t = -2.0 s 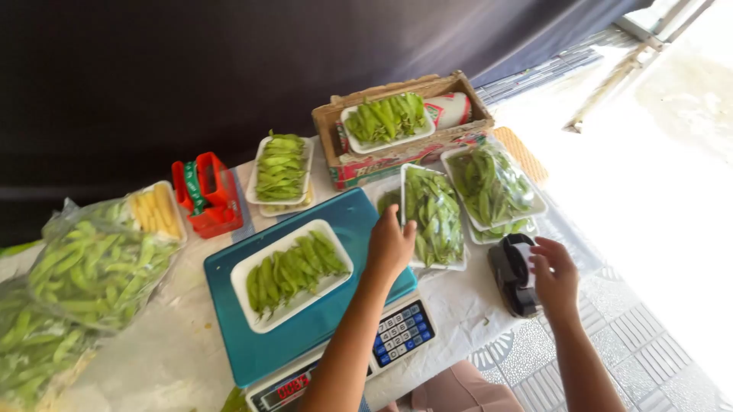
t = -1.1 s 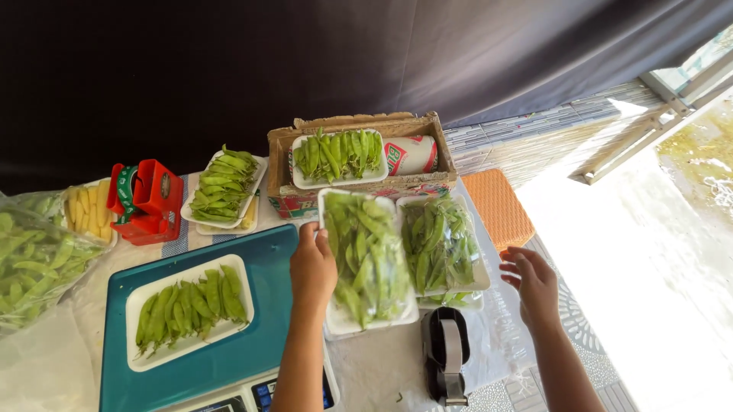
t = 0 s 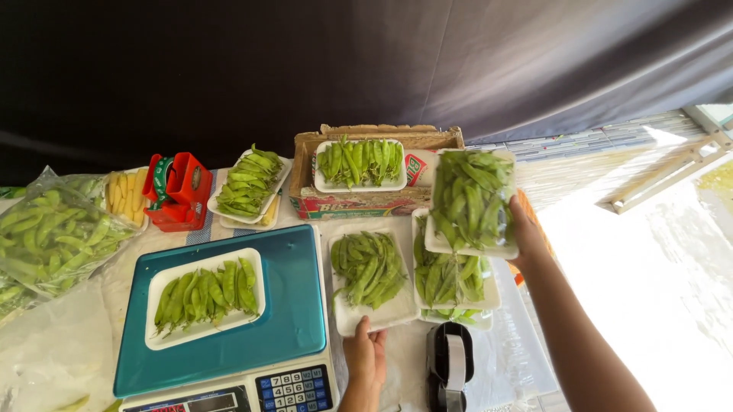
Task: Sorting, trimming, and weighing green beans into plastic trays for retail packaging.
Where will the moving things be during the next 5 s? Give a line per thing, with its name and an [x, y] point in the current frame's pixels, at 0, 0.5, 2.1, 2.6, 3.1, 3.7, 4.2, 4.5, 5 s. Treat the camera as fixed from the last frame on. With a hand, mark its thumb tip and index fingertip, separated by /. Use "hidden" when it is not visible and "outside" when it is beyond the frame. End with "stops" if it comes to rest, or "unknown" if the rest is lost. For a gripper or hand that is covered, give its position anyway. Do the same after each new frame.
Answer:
plastic-wrapped white tray full of green beans: [472, 201] [462, 201] [456, 198] stops
white tray of green beans in loose plastic wrap: [371, 277] [368, 305] outside outside [61, 379] [72, 375] [179, 371] [253, 376] [236, 378]
left hand: [366, 317]/[359, 309] [363, 366]/[349, 353] [196, 319]/[189, 324] [222, 327]/[222, 330] [230, 370]/[217, 359] [199, 349]/[183, 370] [268, 383]/[261, 365] [292, 307]/[285, 313] [279, 289]/[266, 305]

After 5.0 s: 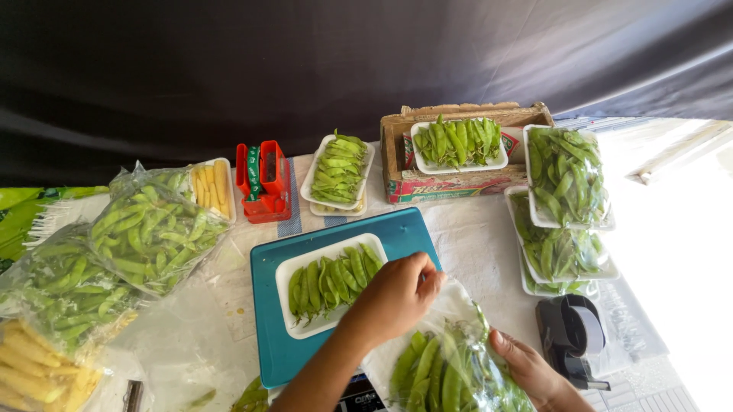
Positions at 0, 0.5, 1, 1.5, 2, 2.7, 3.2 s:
white tray of green beans in loose plastic wrap: [449, 364] [444, 368] [441, 369] [447, 369] [496, 334] [474, 243] [470, 238]
left hand: [442, 275]/[427, 291] [410, 283]/[407, 309] [410, 256]/[409, 272] [460, 385]/[468, 381] unknown
right hand: [492, 332]/[470, 324] [501, 347]/[470, 332] [509, 358]/[478, 337] [521, 363]/[487, 331] [549, 308]/[533, 312] [605, 299]/[580, 295] [477, 278]/[463, 268]

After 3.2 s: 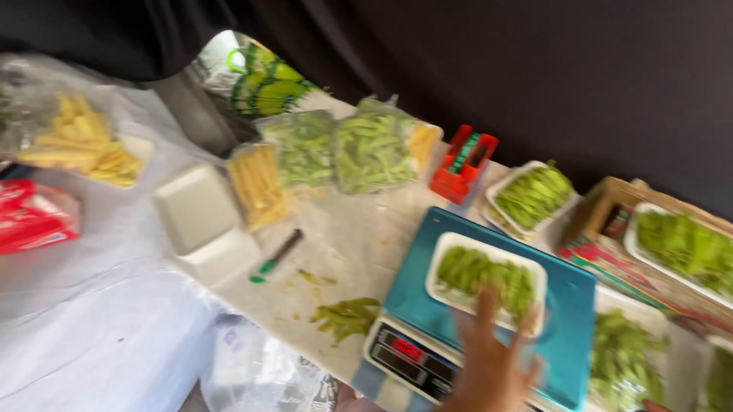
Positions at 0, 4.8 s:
green-handled utility knife: [277, 256] [358, 287]
left hand: [530, 359]/[528, 307] [390, 220]/[392, 215]
right hand: [604, 394]/[591, 373] [356, 302]/[366, 284]

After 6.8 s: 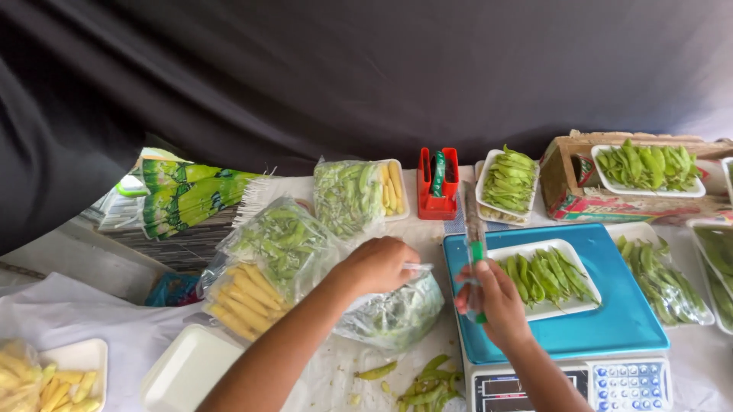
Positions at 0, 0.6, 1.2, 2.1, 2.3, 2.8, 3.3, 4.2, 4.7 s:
clear plastic bag of green beans: [389, 307] [393, 304] [377, 305] [388, 292] [386, 300] [384, 298] [380, 297] [380, 286] [373, 283]
green-handled utility knife: [475, 252] [461, 311] [435, 303] [409, 320] [409, 330] [409, 321] [389, 334] [376, 364] [468, 310]
left hand: [410, 274]/[403, 283] [412, 258]/[398, 272] [407, 255]/[399, 269] [432, 251]/[435, 250] [428, 279]/[396, 254] [386, 272]/[379, 271] [389, 260]/[378, 261] [385, 236]/[372, 244] [366, 259]/[345, 262]
right hand: [475, 266]/[458, 274] [474, 333]/[469, 294] [445, 325]/[434, 288] [420, 329]/[400, 300] [426, 342]/[406, 312] [421, 334]/[405, 302] [399, 344]/[381, 313] [399, 387]/[378, 349] [466, 331]/[460, 323]

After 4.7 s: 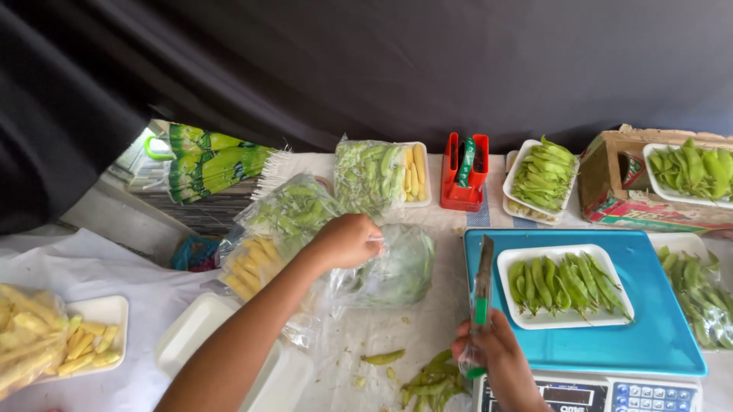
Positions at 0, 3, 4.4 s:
clear plastic bag of green beans: [384, 269] [396, 325] [391, 289]
green-handled utility knife: [481, 307] hidden [440, 268]
left hand: [379, 245]/[356, 246] outside [350, 254]/[356, 261]
right hand: [476, 328]/[471, 319] [448, 310]/[434, 308] [409, 359]/[412, 365]

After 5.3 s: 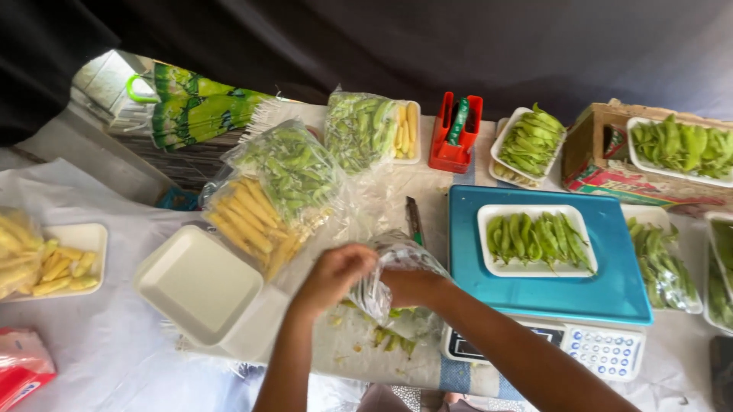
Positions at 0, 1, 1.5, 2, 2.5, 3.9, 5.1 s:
clear plastic bag of green beans: [399, 284] [377, 280] [358, 264] [352, 262] [344, 258] [352, 249] [330, 223]
left hand: [365, 256]/[371, 253] [331, 269]/[335, 285] [301, 254]/[306, 265] [317, 309]/[299, 299] [398, 322]/[390, 312] [288, 245]/[292, 255] [389, 294]/[382, 291]
right hand: [385, 307]/[375, 282] [390, 301]/[368, 289] [396, 297]/[358, 281] [390, 293]/[359, 274] [382, 286]/[366, 279] [383, 202]/[390, 215] [396, 306]/[414, 301]

